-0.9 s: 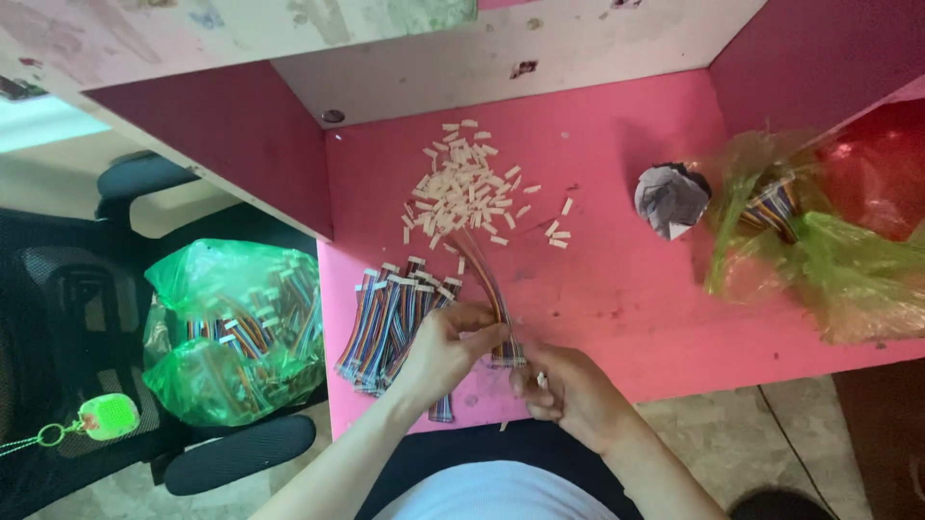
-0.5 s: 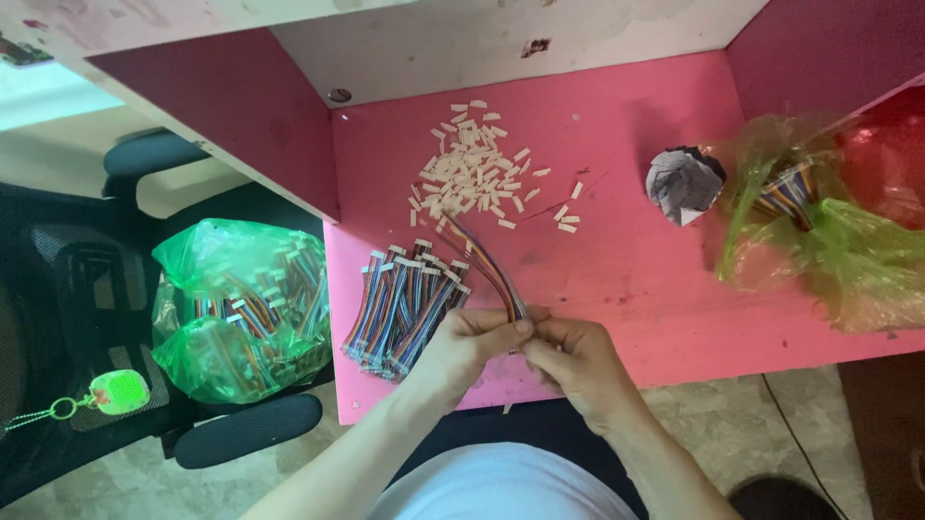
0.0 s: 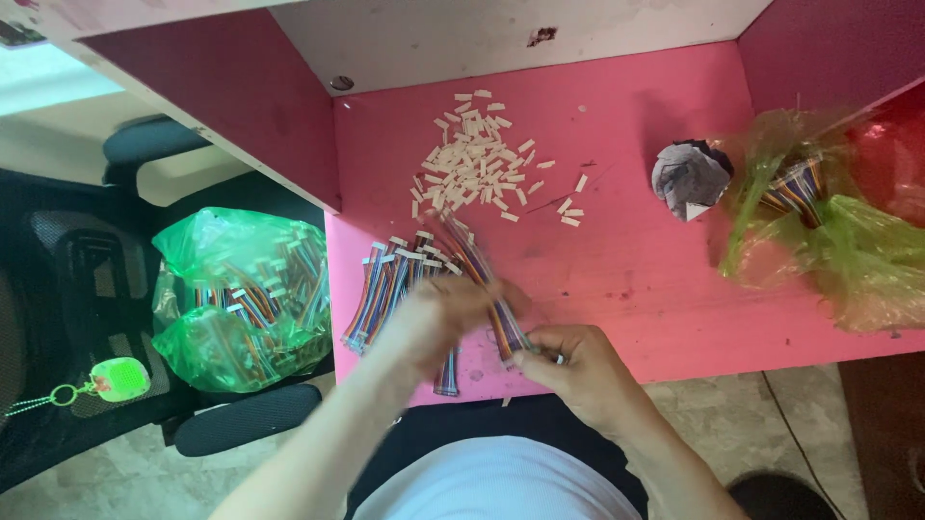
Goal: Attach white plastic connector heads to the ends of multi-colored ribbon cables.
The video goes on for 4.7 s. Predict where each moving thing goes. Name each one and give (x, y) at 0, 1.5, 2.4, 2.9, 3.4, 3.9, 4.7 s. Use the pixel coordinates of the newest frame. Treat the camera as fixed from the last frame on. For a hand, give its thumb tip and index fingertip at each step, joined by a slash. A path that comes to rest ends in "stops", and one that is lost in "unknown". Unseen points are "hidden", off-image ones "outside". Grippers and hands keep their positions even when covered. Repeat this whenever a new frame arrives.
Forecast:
multi-colored ribbon cable: (488, 290) (491, 357) (493, 360) (500, 382) (523, 391) (519, 382) (519, 370)
white plastic connector head: hidden hidden (583, 325) (566, 342) (587, 353) (600, 351) (600, 345)
left hand: (497, 295)/(513, 299) (535, 319)/(544, 333) (533, 313)/(541, 322) (557, 347)/(562, 356) (580, 361)/(586, 373) (583, 361)/(581, 376) (590, 354)/(583, 368)
right hand: (517, 359)/(507, 360) (561, 287)/(550, 323) (589, 294)/(552, 261) (585, 349)/(568, 342) (607, 354)/(580, 345) (619, 345)/(593, 341) (621, 343)/(598, 329)

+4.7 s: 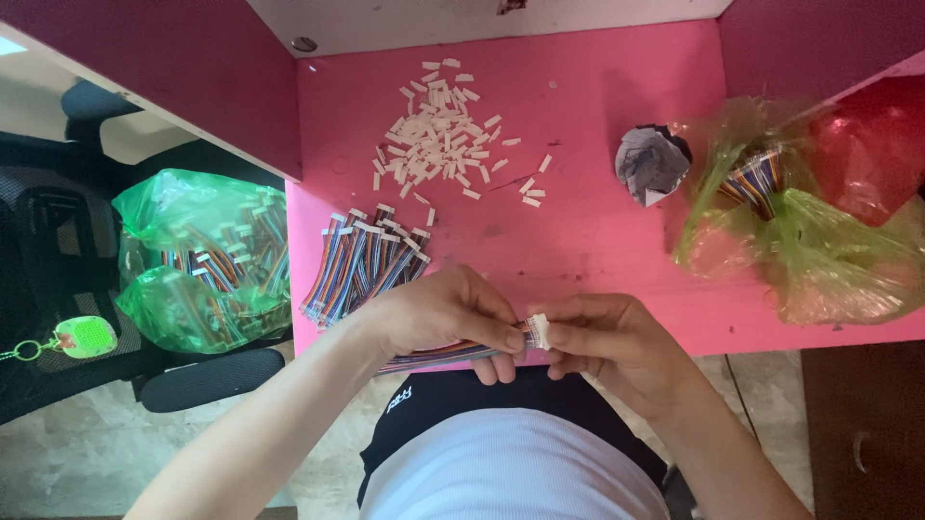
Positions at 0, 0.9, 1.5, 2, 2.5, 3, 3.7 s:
multi-colored ribbon cable: (451, 354) (452, 348) (462, 343) (460, 348) (485, 338) (495, 302) (505, 292)
white plastic connector head: (541, 331) (543, 324) (539, 310) (534, 320) (535, 309) (532, 297) (528, 288)
left hand: (519, 342)/(516, 355) (521, 335)/(516, 345) (523, 330)/(517, 338) (525, 332)/(519, 345) (521, 323)/(514, 341) (521, 315)/(508, 333) (501, 322)/(504, 309)
right hand: (560, 330)/(542, 315) (554, 328)/(539, 316) (548, 318)/(536, 308) (543, 329)/(534, 316) (541, 319)/(530, 310) (544, 299)/(530, 285) (540, 285)/(525, 278)

